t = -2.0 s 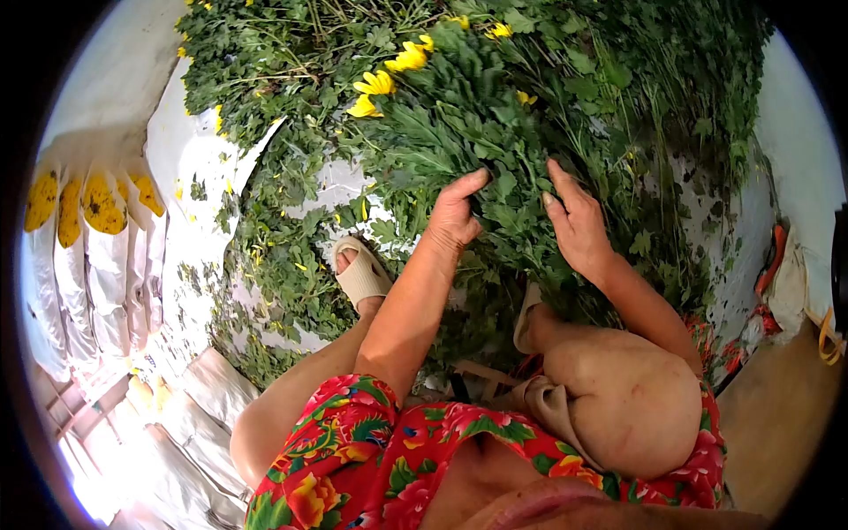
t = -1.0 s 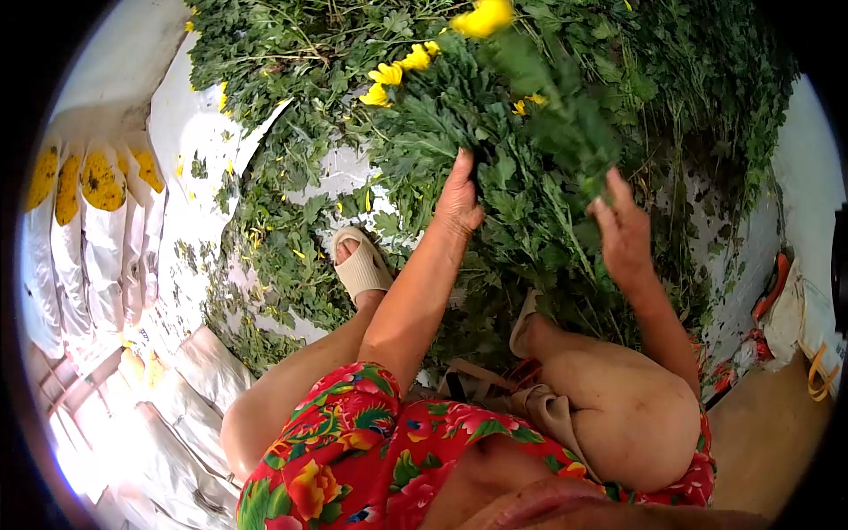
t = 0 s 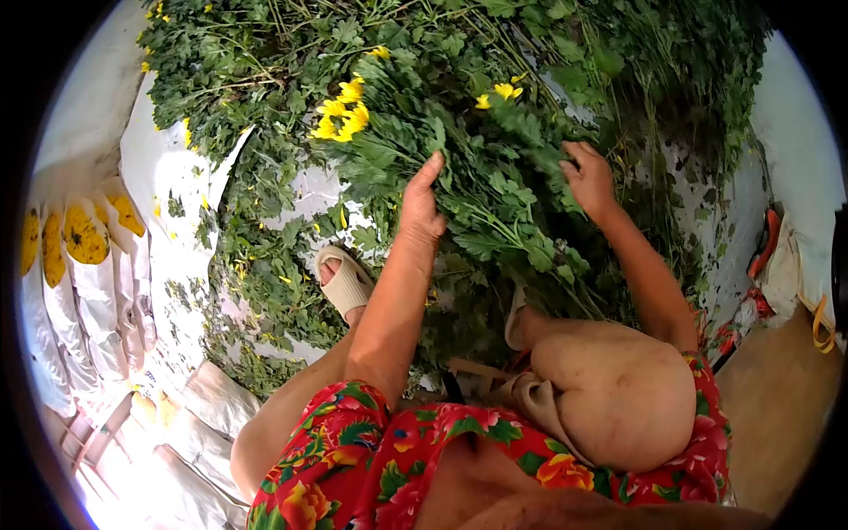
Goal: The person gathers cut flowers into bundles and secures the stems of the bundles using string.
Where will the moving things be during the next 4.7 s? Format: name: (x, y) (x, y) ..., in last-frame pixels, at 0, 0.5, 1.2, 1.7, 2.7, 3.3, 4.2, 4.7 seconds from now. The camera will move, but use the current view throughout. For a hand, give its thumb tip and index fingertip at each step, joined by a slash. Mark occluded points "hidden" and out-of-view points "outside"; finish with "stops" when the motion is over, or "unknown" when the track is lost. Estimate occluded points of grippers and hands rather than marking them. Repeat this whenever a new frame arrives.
bunch of yellow chrysanthemums: (417, 159) (454, 131) (445, 135) (445, 146) (464, 154) (451, 156) (445, 137) (467, 135)
left hand: (436, 152)/(445, 151) (483, 165)/(497, 151) (472, 146)/(484, 142) (456, 135)/(467, 133) (477, 149)/(485, 145) (474, 166)/(487, 160) (451, 137)/(461, 132) (474, 137)/(482, 136)
right hand: (561, 165)/(564, 145) (536, 177)/(517, 140) (513, 177)/(499, 142) (710, 24)/(723, 14) (684, 22)/(694, 16) (564, 128)/(561, 86) (657, 45)/(658, 36) (706, 72)/(712, 56)

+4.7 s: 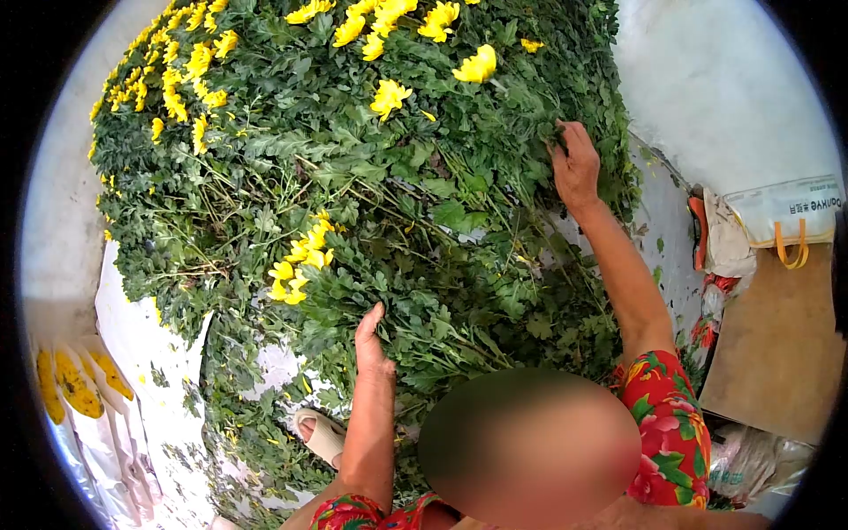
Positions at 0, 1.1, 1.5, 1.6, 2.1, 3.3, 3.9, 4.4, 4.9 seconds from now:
bunch of yellow chrysanthemums: (374, 305) (377, 309) (379, 328) (374, 339) (350, 396) (349, 377) (343, 381) (331, 376) (312, 400)
left hand: (378, 306)/(386, 301) (386, 308)/(392, 303) (385, 324)/(394, 317) (380, 334)/(387, 326) (340, 387)/(348, 375) (345, 375)/(353, 367) (345, 378)/(354, 368) (341, 379)/(350, 365) (342, 394)/(355, 375)
right hand: (555, 145)/(555, 126) (503, 106)/(528, 72) (524, 162)/(537, 127) (509, 195)/(516, 156) (502, 238)/(509, 219) (477, 132)/(459, 113) (480, 133)/(458, 116) (388, 362)/(311, 343) (366, 434)/(337, 425)

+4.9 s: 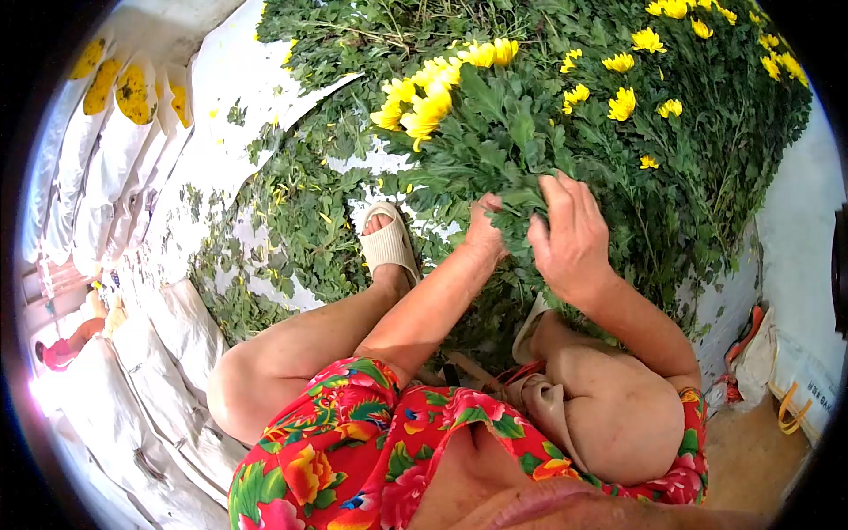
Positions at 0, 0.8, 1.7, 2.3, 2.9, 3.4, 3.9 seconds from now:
bunch of yellow chrysanthemums: (497, 159) (518, 152) (504, 164) (503, 148) hidden (453, 474) (443, 354)
left hand: (512, 181)/(534, 176) (537, 203)/(541, 173) (511, 173)/(522, 173) (515, 196)/(536, 175) unknown
right hand: (541, 215)/(545, 178) (552, 204)/(553, 163) (665, 154)/(663, 117) (556, 176)/(565, 122) unknown

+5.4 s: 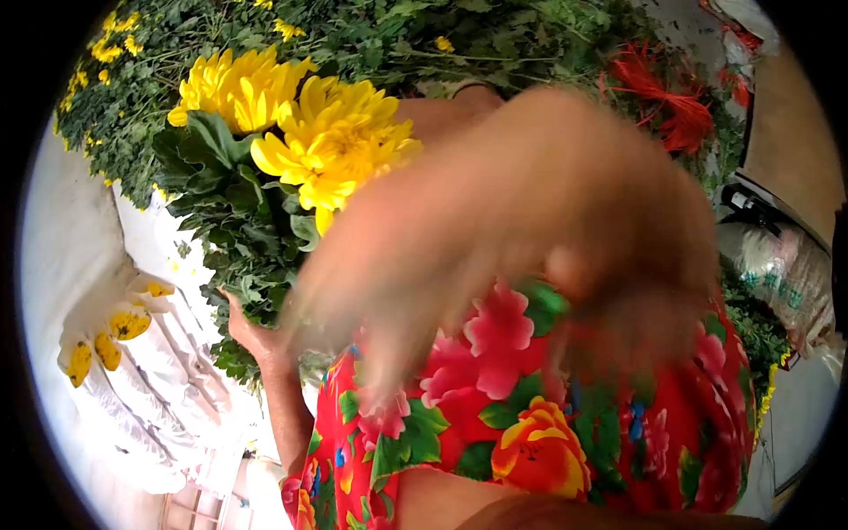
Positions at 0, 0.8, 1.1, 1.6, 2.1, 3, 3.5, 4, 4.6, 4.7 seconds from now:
bunch of yellow chrysanthemums: (258, 225) (280, 228) (277, 221) (288, 211) (195, 252) (271, 229) (258, 266) (257, 295) (258, 297) (282, 275)
red plastic string: hidden (535, 124) (542, 118) (553, 104) hidden hidden (282, 303) (264, 315) (275, 324) (240, 330)
left hand: (285, 284)/(254, 265) (281, 285)/(245, 262) (281, 278)/(241, 249) (281, 273)/(245, 244) (241, 334)/(250, 316) (307, 259)/(263, 244) (230, 314)/(216, 305) (230, 326)/(253, 325) (262, 300)/(257, 288) (260, 295)/(258, 287)
right hand: (439, 338)/(370, 301) (549, 131)/(547, 118) (560, 121)/(560, 105) (582, 91)/(583, 88) (264, 230)/(247, 198) (257, 295)/(253, 294) (261, 290)/(257, 288) (251, 298)/(248, 289) (208, 323)/(201, 311) (167, 336)/(154, 329)

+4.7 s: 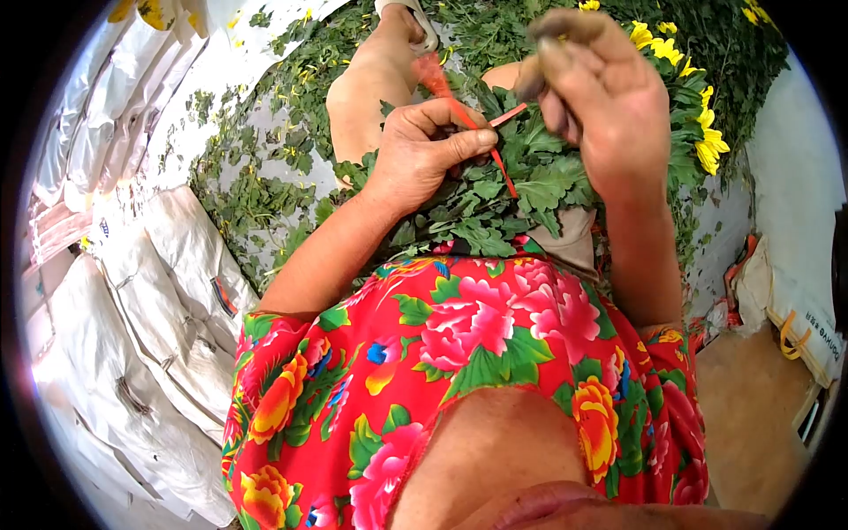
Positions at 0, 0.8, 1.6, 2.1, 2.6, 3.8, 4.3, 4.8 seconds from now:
bunch of yellow chrysanthemums: (550, 166) (538, 143) (506, 167) (512, 153) (499, 131) (500, 123) (573, 105) (565, 107)
red plastic string: (488, 139) (494, 180) (485, 169) (476, 161) (485, 158) (503, 192) (504, 120) (506, 132)
left hand: (491, 142)/(488, 135) (474, 160)/(462, 158) (467, 147)/(450, 130) (470, 135)/(457, 145) (452, 103)/(448, 128) (483, 163)/(466, 163) (487, 143)/(486, 135) (484, 183)/(496, 173)
right hand: (545, 55)/(534, 28) (510, 150)/(508, 135) (515, 171)/(519, 167) (498, 198)/(504, 208) (526, 192)/(530, 201) (518, 144)/(506, 120) (523, 123)/(511, 108) (523, 120)/(523, 107)

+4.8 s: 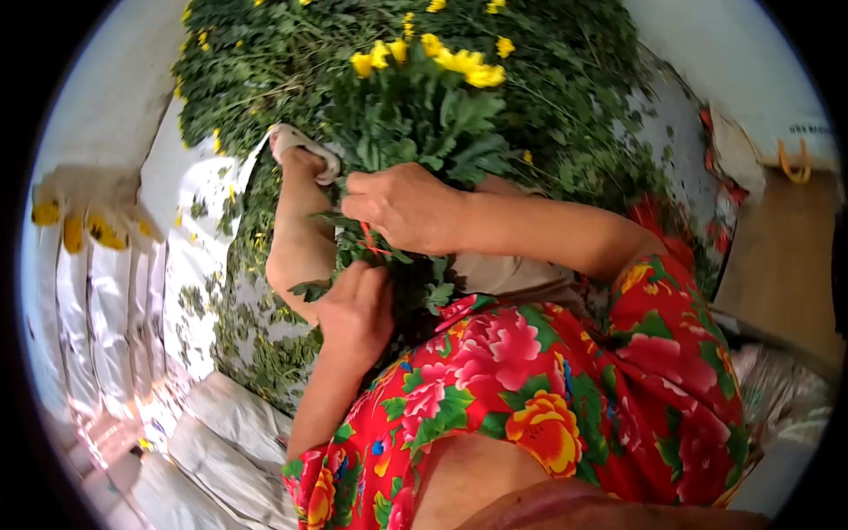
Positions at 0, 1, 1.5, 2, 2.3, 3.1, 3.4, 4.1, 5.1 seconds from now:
bunch of yellow chrysanthemums: (404, 179) (786, 258) (741, 388) (732, 387) hidden hidden hidden hidden hidden
red plastic string: (370, 238) (799, 244) (740, 389) hidden hidden hidden hidden hidden hidden
small bunch of yellow chrysanthemums: hidden hidden hidden hidden hidden (500, 68) (475, 90) (432, 127) (421, 112)
left hand: (385, 286)/(382, 277) (658, 246)/(679, 69) (289, 85)/(283, 73) (328, 149)/(318, 137) (348, 182)/(345, 153) (393, 199)/(391, 173) (446, 173)/(443, 165) (439, 114)/(447, 121) (428, 102)/(444, 100)
right hand: (377, 219)/(368, 210) (776, 260)/(780, 217) (741, 368)/(729, 396) (716, 316)/(735, 342) (636, 177)/(648, 162) (535, 79)/(531, 56) (498, 100)/(501, 86) (500, 99)/(498, 85) (496, 92)/(494, 86)

